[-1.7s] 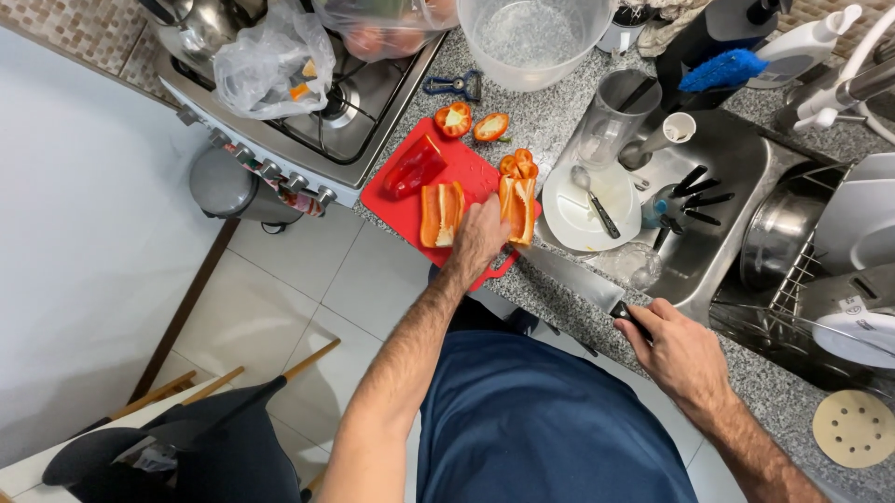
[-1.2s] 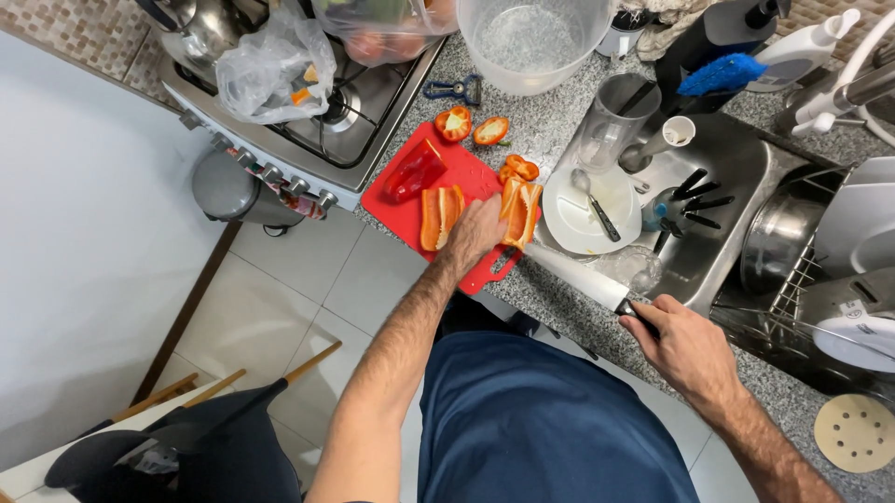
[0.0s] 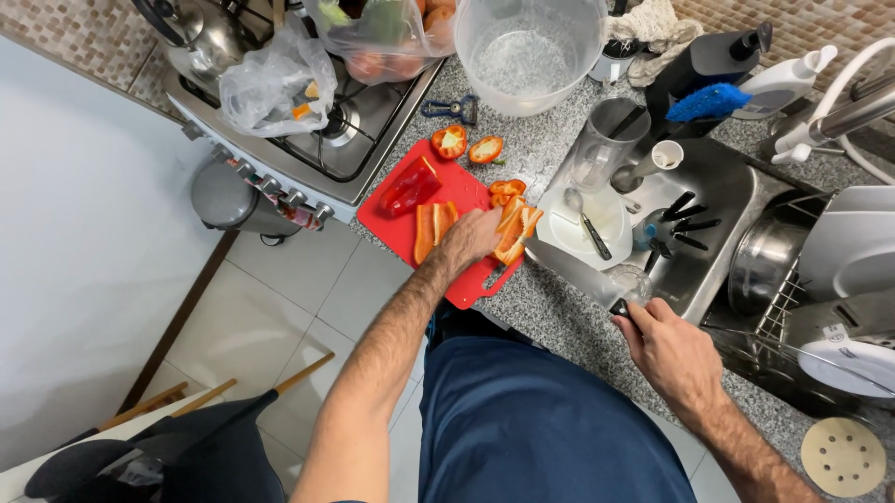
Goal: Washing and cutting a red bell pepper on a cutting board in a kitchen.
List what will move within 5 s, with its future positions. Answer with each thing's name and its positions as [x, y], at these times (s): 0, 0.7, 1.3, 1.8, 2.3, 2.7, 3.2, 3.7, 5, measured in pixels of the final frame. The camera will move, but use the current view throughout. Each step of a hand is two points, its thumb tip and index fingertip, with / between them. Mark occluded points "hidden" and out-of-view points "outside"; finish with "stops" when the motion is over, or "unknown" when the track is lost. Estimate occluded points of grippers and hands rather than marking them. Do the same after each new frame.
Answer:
chef's knife with black handle: [593, 285] [590, 281] [589, 281] [596, 276] [614, 266] [616, 276] [565, 255] [499, 253] [549, 269]
wide opened bell pepper piece: [516, 231] [505, 221] [506, 219] [506, 219] [501, 216] [499, 233] stops
small pale pepper pith scrap: hidden hidden hidden hidden [528, 221] [480, 177] hidden hidden [275, 84]
left hand: [501, 235]/[499, 211] [517, 245]/[504, 233] [529, 241]/[517, 244] [527, 242]/[516, 247] [517, 239]/[505, 248] [475, 199]/[461, 210] [265, 110]/[255, 104] [358, 127]/[362, 124] [278, 101]/[263, 110]
right hand: [623, 322]/[633, 317] [621, 317]/[627, 313] [617, 321]/[624, 322] [615, 319]/[629, 315] [633, 313]/[648, 302] [637, 325]/[652, 313] [574, 308]/[590, 298] [504, 306]/[525, 288] [549, 329]/[570, 310]

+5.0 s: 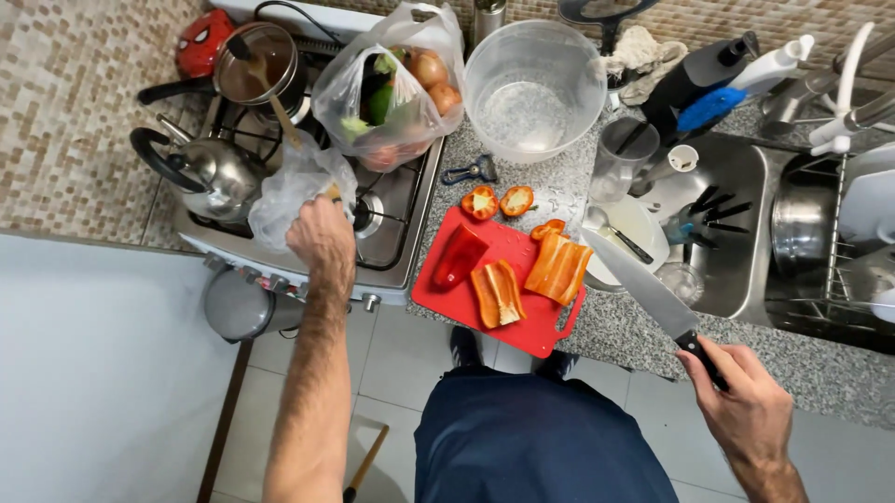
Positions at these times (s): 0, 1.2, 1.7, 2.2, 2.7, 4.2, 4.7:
chef's knife with black handle: [659, 300] [643, 313] [650, 311] [660, 309] [675, 306] stops
wide opened bell pepper piece: [558, 268] [583, 264] [602, 258] [600, 257] [585, 246] [580, 268] [600, 264]
left hand: [339, 207]/[326, 220] [574, 246]/[567, 238] [591, 251]/[591, 245] [590, 254]/[587, 247] [564, 238]/[556, 232] [564, 262]/[560, 251] [586, 261]/[583, 240]
right hand: [686, 359]/[701, 336] [668, 348]/[682, 341] [609, 245]/[629, 228] [613, 234]/[619, 232] [619, 239]/[622, 242] [601, 291]/[610, 272] [634, 278]/[631, 264]

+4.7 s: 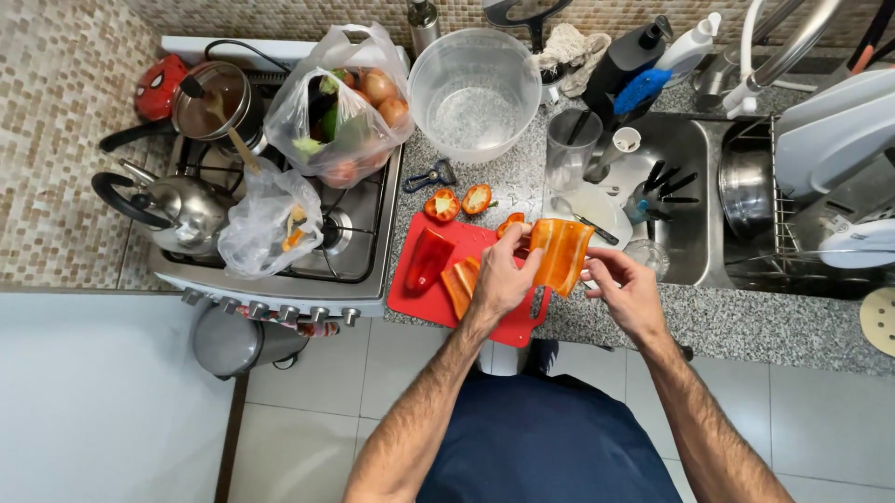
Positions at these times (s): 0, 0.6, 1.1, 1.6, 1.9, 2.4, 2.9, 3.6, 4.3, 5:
chef's knife with black handle: [680, 348] [680, 348] [680, 348] [680, 348] [680, 348] [680, 348] [680, 348] [606, 285] [541, 343] [546, 393]
wide opened bell pepper piece: [559, 254] [584, 230] [583, 230] [533, 228] [459, 238] [437, 250] [497, 273] [494, 246] stops
narrower opened bell pepper piece: [460, 285] [460, 285] [460, 285] [460, 285] [460, 285] [460, 285] [464, 286] [468, 287] [470, 295] [472, 300]
left hand: [542, 253]/[537, 234] [575, 194]/[571, 201] [586, 203]/[587, 195] [523, 210]/[520, 198] [441, 237]/[439, 223] [415, 249]/[409, 237] [478, 265]/[468, 254] [448, 298]/[440, 290] [462, 309]/[455, 309] [463, 315]/[455, 309]
right hand: [590, 262]/[586, 249] [599, 253]/[612, 224] [665, 249]/[686, 210] [638, 261]/[648, 241] [581, 296]/[589, 279] [539, 265]/[534, 230] [519, 203]/[519, 181] [654, 343]/[667, 331] [610, 393]/[600, 405] [605, 432]/[594, 447]

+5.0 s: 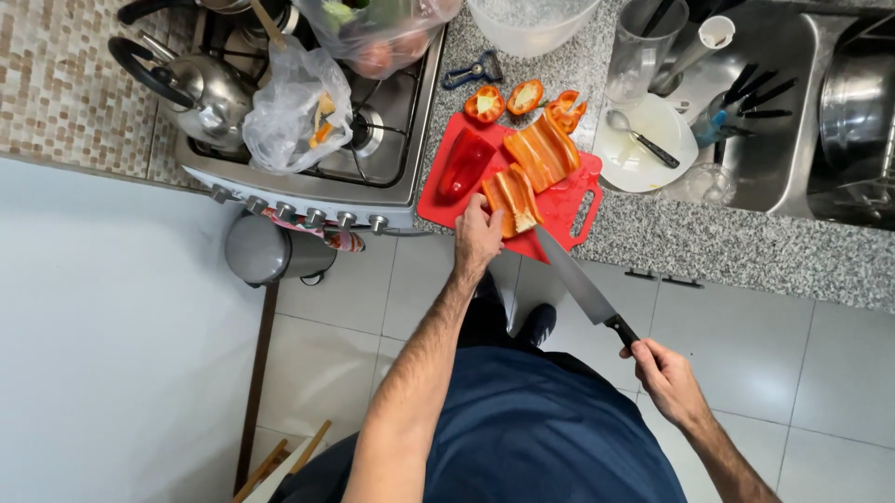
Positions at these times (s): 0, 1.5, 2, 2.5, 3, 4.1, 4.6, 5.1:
chef's knife with black handle: [585, 293] [572, 299] [570, 292] [565, 280] [558, 270] [558, 265] [594, 304] [636, 277]
left hand: [500, 214]/[492, 208] [495, 214]/[490, 211] [500, 214]/[494, 213] [500, 216]/[494, 212] [500, 214]/[495, 211] [501, 213]/[498, 212] [493, 208]/[490, 203] [524, 200]/[499, 186]
right hand: [637, 346]/[622, 360] [617, 336]/[606, 355] [614, 327]/[602, 347] [606, 314]/[597, 334] [600, 304]/[591, 325] [611, 300]/[604, 323] [652, 343]/[647, 369] [692, 333]/[677, 324]

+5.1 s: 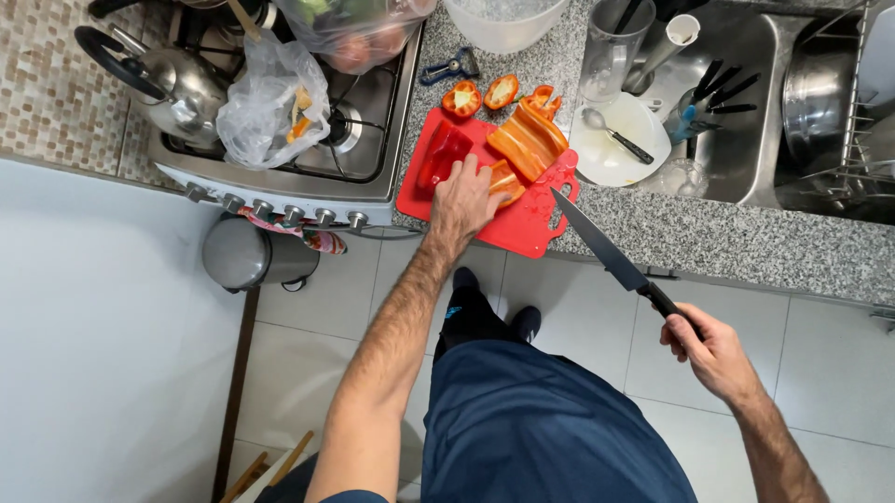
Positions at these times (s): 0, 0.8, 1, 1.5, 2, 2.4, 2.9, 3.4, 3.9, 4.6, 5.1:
chef's knife with black handle: [618, 263] [593, 238] [590, 237] [585, 233] [578, 235] [566, 236] [572, 243] [579, 240] [591, 222] [587, 201] [651, 191]
narrower opened bell pepper piece: [505, 183] [498, 206] [498, 206] [498, 208] [495, 207] [496, 207] [501, 191] [502, 186] [475, 171] stops
strip of pepper pith: hidden hidden hidden hidden hidden [504, 203] [493, 211] [496, 208] [292, 85] [297, 96] [268, 114]
left hand: [508, 193]/[483, 179] [479, 219]/[511, 181] [476, 218]/[510, 181] [475, 225]/[509, 179] [475, 225]/[508, 179] [475, 225]/[509, 178] [482, 221]/[491, 190] [489, 193]/[483, 192] [297, 98]/[287, 95] [285, 110]/[288, 102] [465, 195]/[467, 188]
right hand: [674, 321]/[660, 313] [661, 262]/[662, 282] [660, 256]/[660, 281] [653, 248]/[640, 266] [644, 253]/[632, 273] [629, 258]/[620, 279] [640, 262]/[625, 279] [645, 256]/[628, 276] [655, 253]/[644, 278] [630, 254]/[610, 251] [669, 249]/[672, 243]

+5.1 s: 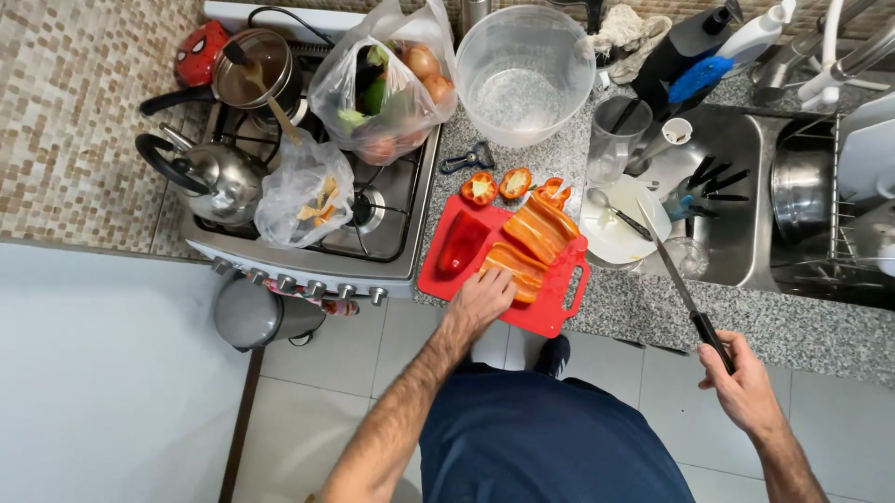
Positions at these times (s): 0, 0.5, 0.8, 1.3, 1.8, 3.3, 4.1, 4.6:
chef's knife with black handle: [682, 289] [708, 291] [695, 287] [687, 294] [664, 302] [551, 303] [546, 297] [532, 298]
narrower opened bell pepper piece: [515, 271] [544, 236] [541, 230] stops
red bell pepper with top cut off: [461, 245] [461, 245] [461, 245] [466, 241] [473, 250] [491, 266] [479, 263] [484, 270]
left hand: [504, 292]/[506, 285] [536, 252]/[531, 252] [526, 249]/[532, 232] [471, 263]/[452, 226] [459, 253]/[439, 213] [497, 280]/[478, 249] [505, 271]/[459, 251] [495, 308]/[467, 236]
right hand: [706, 349]/[706, 340] [737, 356]/[732, 346] [722, 352]/[718, 342] [704, 360]/[719, 350] [683, 373]/[695, 359] [585, 367]/[580, 322] [579, 355]/[576, 315] [569, 363]/[565, 315]

